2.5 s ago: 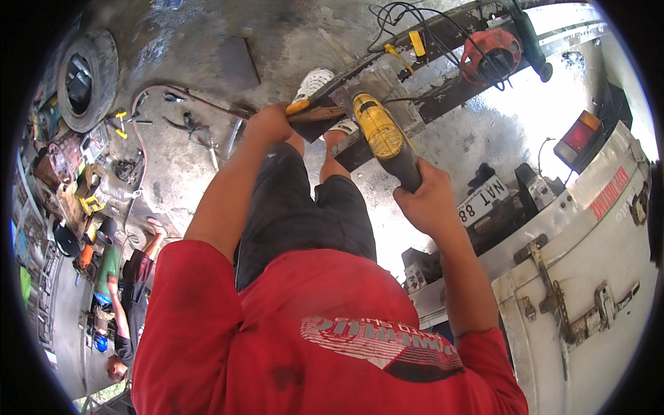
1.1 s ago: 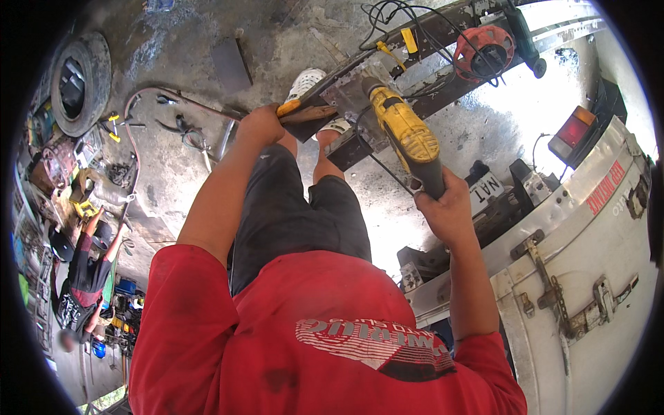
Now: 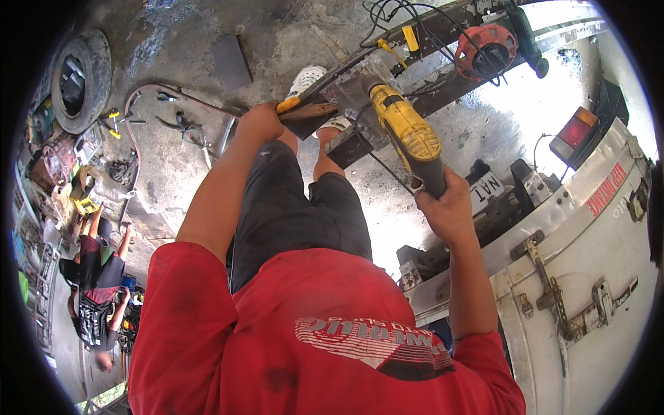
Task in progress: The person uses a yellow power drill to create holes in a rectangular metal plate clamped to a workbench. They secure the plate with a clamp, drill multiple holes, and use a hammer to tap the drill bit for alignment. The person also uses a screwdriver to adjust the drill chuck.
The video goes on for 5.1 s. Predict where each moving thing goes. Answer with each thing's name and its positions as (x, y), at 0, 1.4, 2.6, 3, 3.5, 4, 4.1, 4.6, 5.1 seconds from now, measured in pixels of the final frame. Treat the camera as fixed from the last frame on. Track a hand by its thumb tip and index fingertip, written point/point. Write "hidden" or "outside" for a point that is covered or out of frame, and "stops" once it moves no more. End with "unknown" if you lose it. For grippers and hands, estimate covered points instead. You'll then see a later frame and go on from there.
yellow power drill: (408, 131) (400, 129) (395, 126) (394, 123) (391, 122) (387, 122) (383, 122) (376, 117) (365, 125)
rectangular metal plate: (359, 95) (358, 94) (356, 96) (355, 95) (354, 93) (352, 92) (349, 92) (346, 91) (364, 78)
right hand: (423, 191)/(422, 179) (420, 181)/(424, 165) (413, 181)/(418, 165) (417, 179)/(424, 165) (422, 176)/(428, 160) (423, 177)/(428, 156) (422, 178)/(427, 157) (418, 171)/(424, 152) (410, 177)/(417, 157)

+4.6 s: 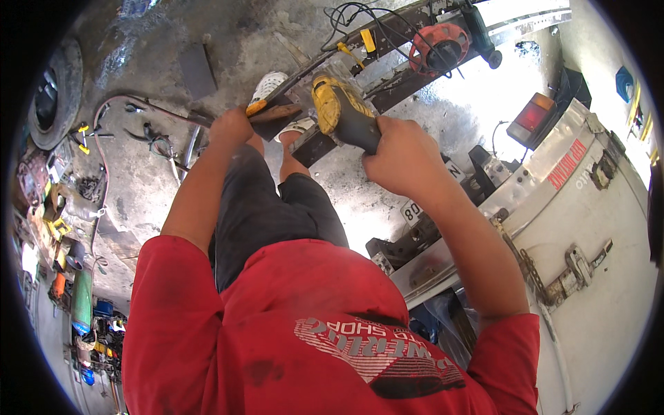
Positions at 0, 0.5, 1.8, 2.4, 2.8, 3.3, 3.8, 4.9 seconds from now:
yellow power drill: (337, 111) (327, 118) (384, 132) (391, 133) (372, 121) (364, 115) (363, 100) (400, 138)
locking pliers with yellow handle: (269, 112) (268, 111) (268, 111) (264, 110) (265, 111) (268, 111) (269, 112) (269, 131)
rectangular metal plate: (308, 93) (325, 80) (325, 95) (321, 96) (319, 97) (318, 95) (322, 97) (329, 110)
left hand: (241, 124)/(244, 110) (240, 125)/(243, 111) (240, 124)/(243, 108) (243, 128)/(239, 117) (241, 126)/(238, 116) (242, 125)/(239, 115) (243, 126)/(242, 117) (250, 147)/(246, 134)
right hand: (378, 155)/(382, 140) (371, 162)/(376, 144) (398, 189)/(400, 174) (401, 185)/(400, 174) (385, 169)/(386, 160) (388, 159)/(391, 148) (396, 144)/(398, 134) (414, 194)/(412, 186)

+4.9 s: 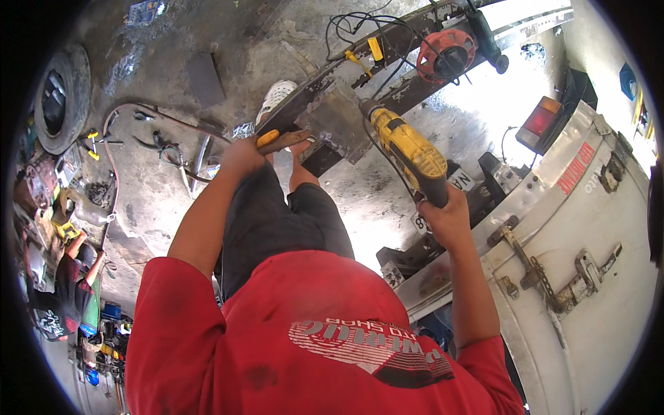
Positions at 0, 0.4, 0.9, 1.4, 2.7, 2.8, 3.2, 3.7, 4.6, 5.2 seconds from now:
yellow power drill: (409, 148) (401, 176) (368, 189) (363, 182) (354, 167) (353, 165) (360, 171) (370, 181) stops
locking pliers with yellow handle: (279, 141) (273, 169) (271, 166) (273, 168) (282, 172) (283, 173) (283, 174) (283, 174) (266, 167) (267, 169)
rectangular metal plate: (338, 120) (328, 158) (320, 154) (320, 155) (328, 162) (330, 163) (331, 163) (330, 162) (315, 144) (316, 145)
left hand: (260, 157)/(256, 144) (253, 184)/(256, 167) (257, 179)/(249, 170) (254, 182)/(254, 173) (261, 183)/(260, 174) (262, 185)/(262, 176) (263, 186)/(263, 177) (262, 186)/(262, 175) (253, 186)/(249, 178) (252, 187)/(248, 178)
right hand: (423, 205)/(422, 196) (415, 224)/(416, 215) (384, 227)/(386, 215) (378, 223)/(381, 209) (376, 205)/(381, 191) (375, 203)/(381, 191) (382, 210)/(387, 197) (390, 220)/(392, 206) stops

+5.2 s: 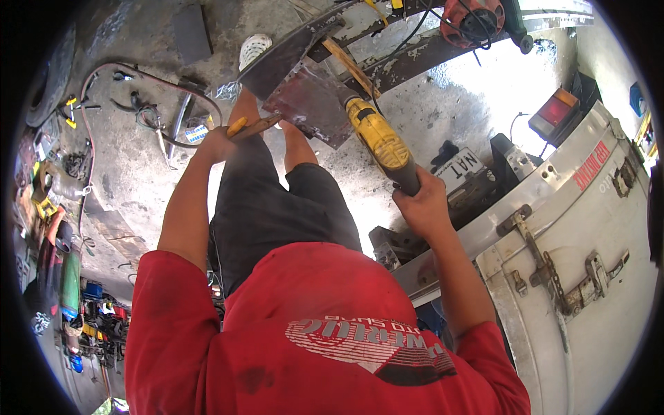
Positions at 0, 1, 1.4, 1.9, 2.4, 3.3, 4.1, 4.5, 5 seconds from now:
yellow power drill: (380, 140) (388, 147) (384, 143) (375, 128) (371, 121) (389, 129) (382, 124) (371, 115) (403, 136)
locking pliers with yellow handle: (250, 128) (246, 133) (227, 135) (234, 132) (234, 132) (231, 136) (229, 138) (230, 135) (229, 142)
rectangular metal plate: (310, 103) (308, 100) (288, 91) stops
left hand: (231, 148)/(227, 138) (231, 154)/(225, 144) (217, 157)/(213, 147) (223, 153)/(219, 143) (222, 153)/(219, 144) (222, 157)/(214, 145) (219, 158)/(214, 148) (219, 157)/(213, 148) (224, 165)/(218, 156)
right hand: (398, 189)/(403, 174) (408, 199)/(410, 182) (404, 195)/(404, 177) (395, 181)/(399, 168) (396, 170)/(402, 155) (412, 183)/(412, 168) (409, 174)/(411, 161) (398, 161)/(406, 150) (428, 190)/(428, 171)

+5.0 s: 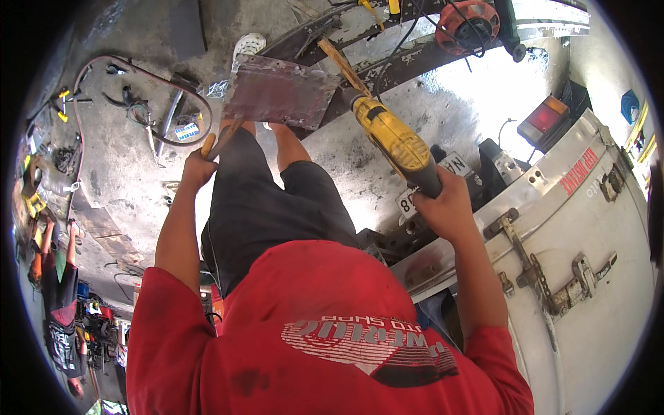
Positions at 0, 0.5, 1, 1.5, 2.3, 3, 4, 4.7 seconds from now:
yellow power drill: (394, 139) (384, 142) (371, 140) (363, 133) (348, 129) (342, 137) (377, 153) (361, 149)
rectangular metal plate: (280, 92) (274, 97) (258, 87) (261, 87) (262, 85) (263, 86) (271, 83) (266, 82)
left hand: (214, 164)/(208, 154) (219, 172)/(213, 163) (214, 168)/(208, 165) (215, 167)/(209, 161) (214, 167)/(209, 161) (215, 167)/(208, 161) (223, 163)/(217, 156) (231, 164)/(224, 161)
right hand: (418, 193)/(418, 175) (406, 193)/(407, 177) (395, 192)/(397, 175) (387, 184)/(389, 168) (389, 174)/(395, 157) (393, 172)/(395, 151) (407, 200)/(409, 176) (392, 193)/(397, 177)

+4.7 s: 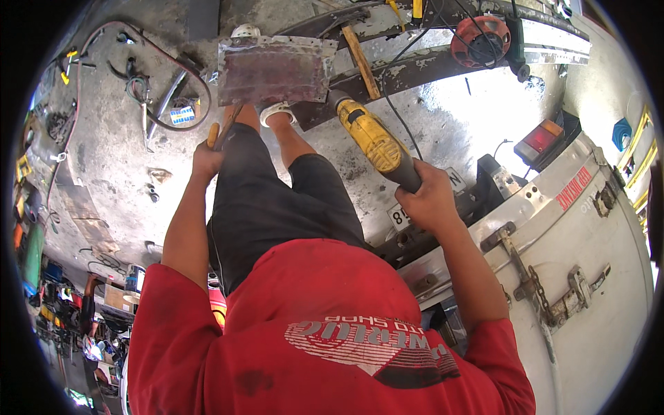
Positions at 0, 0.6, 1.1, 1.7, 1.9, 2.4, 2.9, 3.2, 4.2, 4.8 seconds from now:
yellow power drill: (371, 140) (365, 125) (365, 129) (386, 148) (370, 143) (362, 137) (363, 136) (364, 138) (357, 132) (363, 143)
locking pliers with yellow handle: (222, 130) (225, 129) (228, 127) (235, 114) (234, 114) (235, 115) (235, 114) (236, 114) (238, 116) (239, 111)
rectangular metal plate: (275, 71) (277, 71) (279, 70) (286, 55) (286, 55) (285, 54) (285, 55) (288, 57) (292, 59) (297, 55)
left hand: (224, 150)/(218, 146) (226, 149)/(220, 146) (226, 144)/(221, 145) (232, 140)/(227, 134) (233, 139)/(228, 134) (233, 137)/(227, 133) (235, 137)/(226, 133) (234, 136)/(226, 131) (234, 136)/(228, 129) (235, 133)/(229, 126)
right hand: (400, 188)/(406, 173) (390, 174)/(396, 162) (392, 178)/(400, 165) (407, 202)/(409, 181) (396, 197)/(398, 177) (388, 187)/(395, 171) (389, 186)/(394, 170) (390, 186)/(396, 172) (393, 178)/(400, 162) (394, 195)/(399, 170)

